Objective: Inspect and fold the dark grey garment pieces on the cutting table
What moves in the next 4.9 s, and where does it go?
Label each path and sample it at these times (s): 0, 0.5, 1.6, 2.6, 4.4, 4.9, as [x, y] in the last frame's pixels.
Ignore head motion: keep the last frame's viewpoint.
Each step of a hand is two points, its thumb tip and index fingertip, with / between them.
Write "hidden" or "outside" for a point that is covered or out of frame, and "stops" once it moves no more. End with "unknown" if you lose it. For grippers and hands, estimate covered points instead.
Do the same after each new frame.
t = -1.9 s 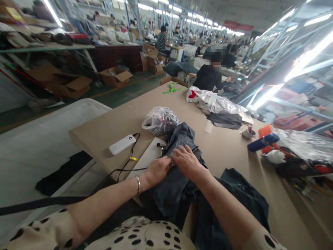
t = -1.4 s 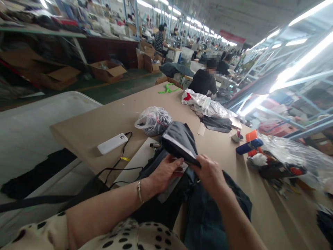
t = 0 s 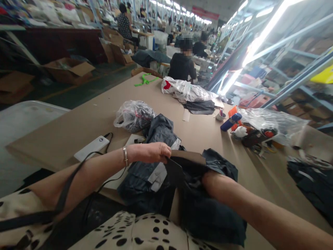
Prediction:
dark grey fabric piece: [187, 175] [179, 169] [213, 185] stops
dark grey fabric piece: [151, 170] [151, 170] [156, 158] [147, 165] [164, 189] [172, 181]
left hand: [165, 160]/[164, 161] [179, 153]/[185, 153] [157, 163]/[158, 166] [168, 154]/[164, 165] [152, 151]/[156, 151] [165, 145]/[167, 148]

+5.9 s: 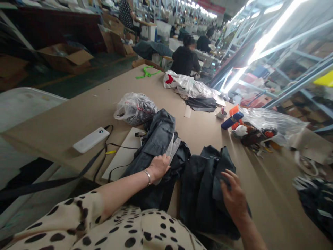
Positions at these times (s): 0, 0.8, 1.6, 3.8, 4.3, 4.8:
dark grey fabric piece: [211, 191] [216, 184] [216, 184] [216, 184] hidden hidden
dark grey fabric piece: [159, 149] [160, 142] [150, 145] [197, 172] [214, 171] [214, 171]
dark grey fabric piece: hidden [144, 182] [144, 182] [144, 182] [162, 154] [160, 152]
left hand: [168, 165]/[168, 159] [159, 127]/[161, 129] [170, 145]/[167, 152] unknown
right hand: [221, 182]/[221, 175] [180, 138]/[180, 133] [172, 156]/[174, 139] [233, 164]/[224, 162] [222, 184]/[230, 173] [211, 175]/[211, 176]

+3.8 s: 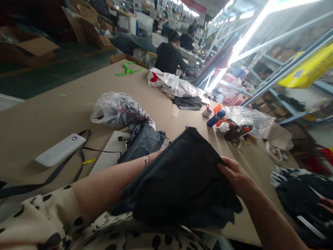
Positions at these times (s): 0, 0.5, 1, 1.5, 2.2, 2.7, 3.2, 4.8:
dark grey fabric piece: [185, 177] [202, 174] [202, 174] [202, 174] [202, 174] [202, 174] [202, 174] hidden
dark grey fabric piece: [146, 144] [150, 157] [148, 156] [142, 164] [146, 162] [166, 157] [173, 159] [200, 185]
dark grey fabric piece: hidden hidden hidden hidden hidden [127, 186] [127, 186] [134, 158]
right hand: [218, 164]/[211, 162] [210, 181]/[217, 170] [199, 173]/[200, 174] [164, 155]/[157, 149] [163, 156]/[162, 151] [186, 153]/[171, 159] unknown

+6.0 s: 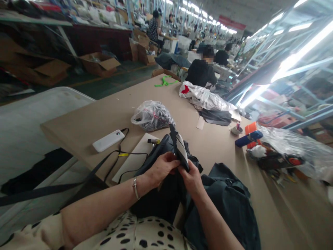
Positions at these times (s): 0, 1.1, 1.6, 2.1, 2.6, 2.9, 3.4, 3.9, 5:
dark grey fabric piece: [166, 174] [178, 177] [211, 195] [220, 200] [224, 210] [226, 207] stops
dark grey fabric piece: hidden hidden [154, 184] [154, 184] [174, 169] [176, 170] [174, 168] [177, 178] [210, 189]
left hand: [182, 161]/[178, 161] [166, 153]/[170, 154] [186, 151]/[183, 152] unknown
right hand: [179, 165]/[179, 166] [178, 194]/[174, 200] [198, 167]/[198, 173] [243, 188]/[238, 183] [214, 211]/[214, 204] [208, 191]/[207, 197] [191, 164]/[192, 156] [192, 168]/[194, 174] [217, 184]/[196, 187]

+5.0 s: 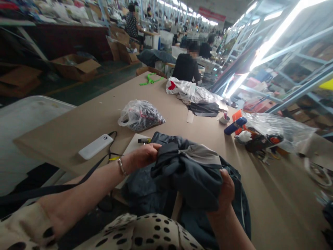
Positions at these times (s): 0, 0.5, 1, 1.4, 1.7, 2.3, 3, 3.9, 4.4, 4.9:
dark grey fabric piece: [187, 174] [178, 169] [198, 173] [212, 201] [218, 191] stops
dark grey fabric piece: [146, 191] [146, 191] [146, 191] [161, 167] [161, 169] [157, 170] [157, 166] [169, 173] [180, 175] [177, 169]
left hand: [158, 160]/[164, 157] [165, 147]/[166, 149] unknown
right hand: [202, 170]/[185, 177] [196, 176]/[190, 178] [222, 168]/[218, 166] [231, 194]/[234, 187] [182, 179]/[179, 177] [178, 169]/[171, 159] [173, 164]/[175, 159] [183, 178]/[177, 171] [200, 160]/[193, 159] [183, 180]/[186, 189]

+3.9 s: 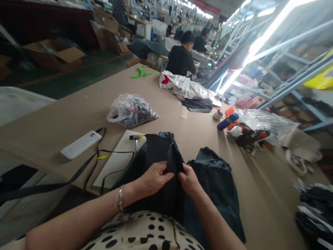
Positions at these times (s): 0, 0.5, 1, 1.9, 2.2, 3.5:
dark grey fabric piece: [161, 170] [173, 172] [170, 166] [199, 174] [215, 195] [215, 195]
dark grey fabric piece: hidden hidden [137, 180] [137, 180] [152, 166] [171, 139]
left hand: [174, 176]/[177, 173] [164, 205]/[180, 195] [158, 144]/[159, 145] [181, 149]/[181, 148] [154, 182]/[156, 171] unknown
right hand: [176, 174]/[170, 168] [193, 157]/[186, 155] [176, 177]/[179, 185] [216, 160]/[214, 155] [243, 200]/[249, 197] [184, 146]/[183, 146]

